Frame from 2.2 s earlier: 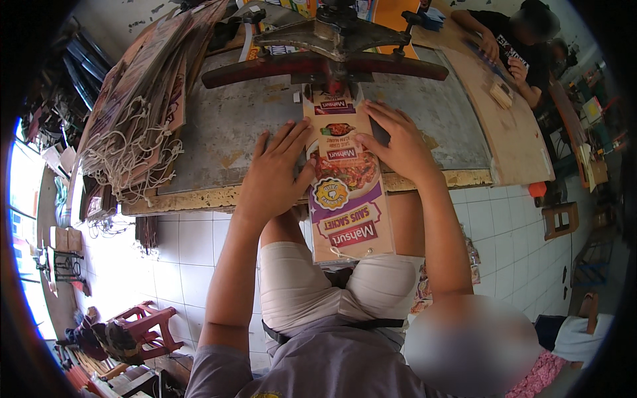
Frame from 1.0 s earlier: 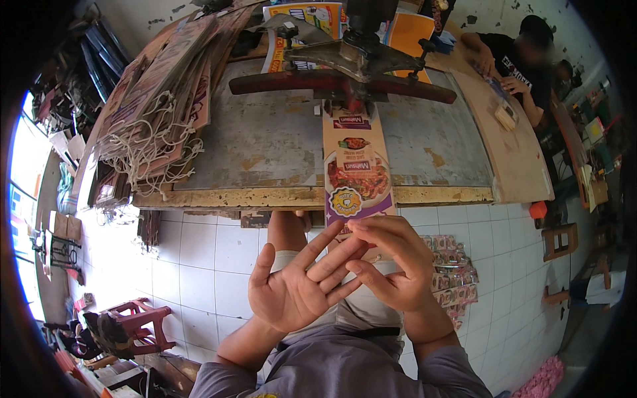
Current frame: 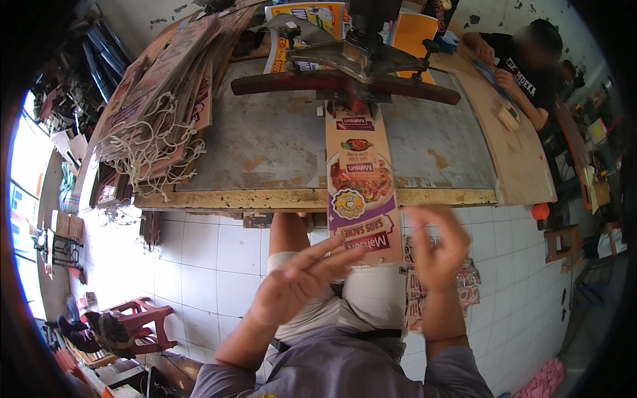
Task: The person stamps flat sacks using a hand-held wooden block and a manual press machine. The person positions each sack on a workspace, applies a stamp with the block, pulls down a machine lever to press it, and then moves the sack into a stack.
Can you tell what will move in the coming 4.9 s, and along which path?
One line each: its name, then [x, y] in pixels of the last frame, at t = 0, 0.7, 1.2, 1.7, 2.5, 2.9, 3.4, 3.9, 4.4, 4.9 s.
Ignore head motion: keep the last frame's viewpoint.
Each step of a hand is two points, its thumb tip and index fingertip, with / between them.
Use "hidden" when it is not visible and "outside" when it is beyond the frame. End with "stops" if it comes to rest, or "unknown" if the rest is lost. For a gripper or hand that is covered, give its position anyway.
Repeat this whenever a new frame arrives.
printed Mahsuri sack with string handle: [360, 177] [362, 179] [364, 178] [367, 178] [366, 200] [368, 176] stops
wooden stamp block: [508, 118] [508, 118] [510, 113] [513, 118] [365, 152] [358, 122] [355, 125] stops
left hand: [299, 266]/[341, 235] [325, 212]/[340, 181] [331, 210]/[342, 187] [334, 209]/[350, 191] [333, 208]/[348, 189] [338, 209]/[347, 191] [331, 209]/[348, 191] [331, 210]/[348, 192] [331, 210]/[347, 194] [335, 209]/[343, 192]
right hand: [419, 214]/[419, 204] [504, 143]/[511, 134] [508, 136]/[517, 123] [513, 129]/[515, 118] [382, 194]/[371, 170] [370, 148]/[361, 127] [370, 151]/[361, 128] [371, 150]/[366, 131] [385, 135]/[384, 122] [385, 138]/[383, 117]

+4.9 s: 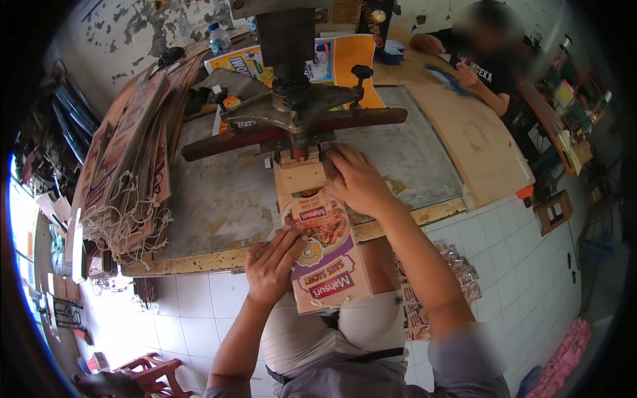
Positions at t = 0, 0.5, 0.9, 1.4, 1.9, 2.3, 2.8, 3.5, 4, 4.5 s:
wooden stamp block: [303, 174] [303, 174] [303, 174] [303, 174] [303, 174] [303, 174] [304, 175] [307, 172] [439, 174] [476, 131]
left hand: [299, 255]/[302, 239] [299, 255]/[302, 238] [298, 255]/[302, 238] [296, 255]/[301, 239] [301, 257]/[302, 239] [302, 257]/[303, 238] [296, 256]/[305, 237] [301, 256]/[308, 235] [236, 283]/[208, 268] [226, 264]/[187, 267]
right hand: [336, 174]/[331, 153] [332, 177]/[329, 155] [334, 171]/[329, 152] [332, 165]/[327, 152] [333, 165]/[330, 157] [338, 164]/[335, 160] [321, 184]/[321, 171] [325, 187]/[324, 167] [454, 188]/[456, 167] [482, 147]/[485, 132]

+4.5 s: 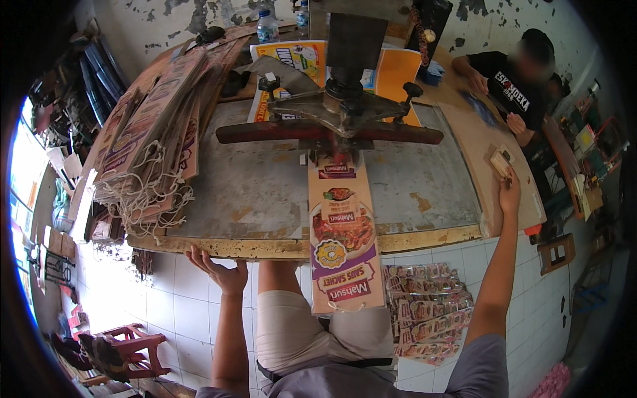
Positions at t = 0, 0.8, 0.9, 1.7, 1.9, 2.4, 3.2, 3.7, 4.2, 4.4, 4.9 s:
right hand: [504, 179]/[510, 166] [505, 179]/[512, 167] [505, 179]/[512, 166] [501, 170]/[511, 158] [501, 170]/[512, 157] [491, 200]/[493, 191] [479, 239]/[484, 222] [475, 241]/[484, 227] unknown

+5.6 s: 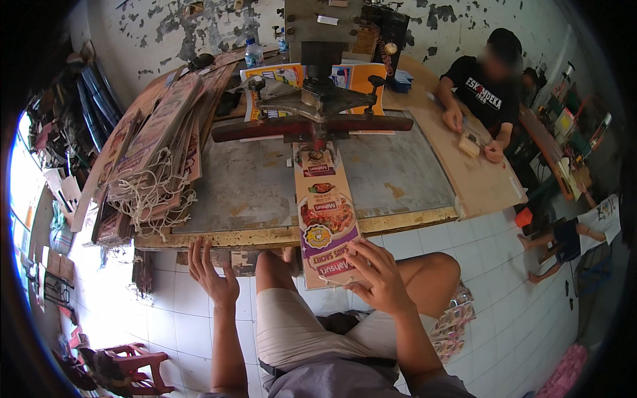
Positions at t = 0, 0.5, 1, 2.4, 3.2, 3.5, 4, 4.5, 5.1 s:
printed Mahsuri sack with string handle: [326, 212] [328, 216] [327, 221] [329, 205] [328, 206] [328, 208] [332, 199] [327, 189] [318, 178]
left hand: [222, 261]/[205, 241] [237, 115]/[240, 114] [265, 115]/[266, 119] [285, 81]/[291, 84] [278, 99]/[278, 99] [277, 97]/[277, 100] [287, 69]/[294, 80] [277, 97]/[279, 97] [213, 114]/[209, 116]
right hand: [344, 288]/[346, 255] [344, 291]/[350, 259] [343, 299]/[348, 266] [354, 279]/[356, 248] [350, 278]/[353, 247] [356, 277]/[358, 246] [348, 262]/[350, 231] [343, 243]/[342, 211] [333, 234]/[336, 205]

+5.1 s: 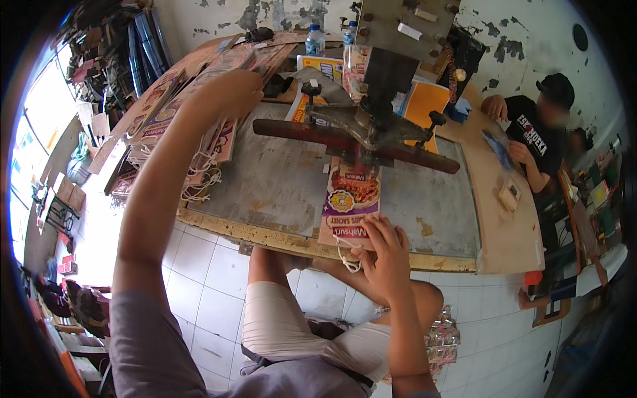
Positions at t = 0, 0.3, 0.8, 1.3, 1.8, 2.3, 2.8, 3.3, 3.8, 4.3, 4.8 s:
printed Mahsuri sack with string handle: [353, 189] [357, 196] [356, 198] stops
left hand: [261, 96]/[256, 96] [322, 220]/[323, 192] [335, 226]/[336, 193] [332, 228]/[336, 194] [332, 230]/[331, 190] [332, 230]/[331, 189] [333, 231]/[332, 189] stops
right hand: [353, 251]/[365, 223] [357, 250]/[368, 222] [358, 254]/[369, 226] [356, 257]/[368, 227] [369, 245]/[372, 220] [376, 215]/[383, 189] stops

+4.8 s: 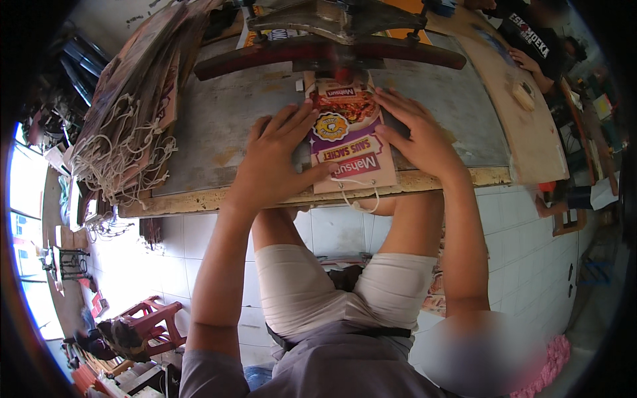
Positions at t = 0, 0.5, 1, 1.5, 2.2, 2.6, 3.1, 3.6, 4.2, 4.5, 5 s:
printed Mahsuri sack with string handle: [346, 120] [346, 121] [347, 121] [347, 121] [345, 123] [344, 120] [346, 123] [345, 125] [343, 122] [346, 120] [323, 127]
wooden stamp block: [523, 96] [523, 96] [523, 96] [523, 96] [523, 96] [523, 96] [520, 92] [520, 90] [506, 111] [429, 143] [344, 114]
left hand: [330, 169]/[312, 113] [327, 169]/[311, 113] [329, 169]/[311, 112] [329, 170]/[311, 113] [328, 169]/[311, 115] [388, 209]/[387, 160] [374, 196]/[391, 163] [371, 204]/[385, 172] [366, 199]/[387, 167] [371, 198]/[385, 165] [373, 199]/[380, 173]
right hand: [376, 133]/[378, 97] [377, 132]/[378, 97] [376, 132]/[379, 97] [376, 133]/[379, 97] [377, 132]/[378, 98] [396, 131]/[398, 101] [516, 99]/[524, 88] [519, 101]/[522, 91] [507, 130]/[511, 113] [442, 194]/[447, 157] [360, 167]/[351, 133]

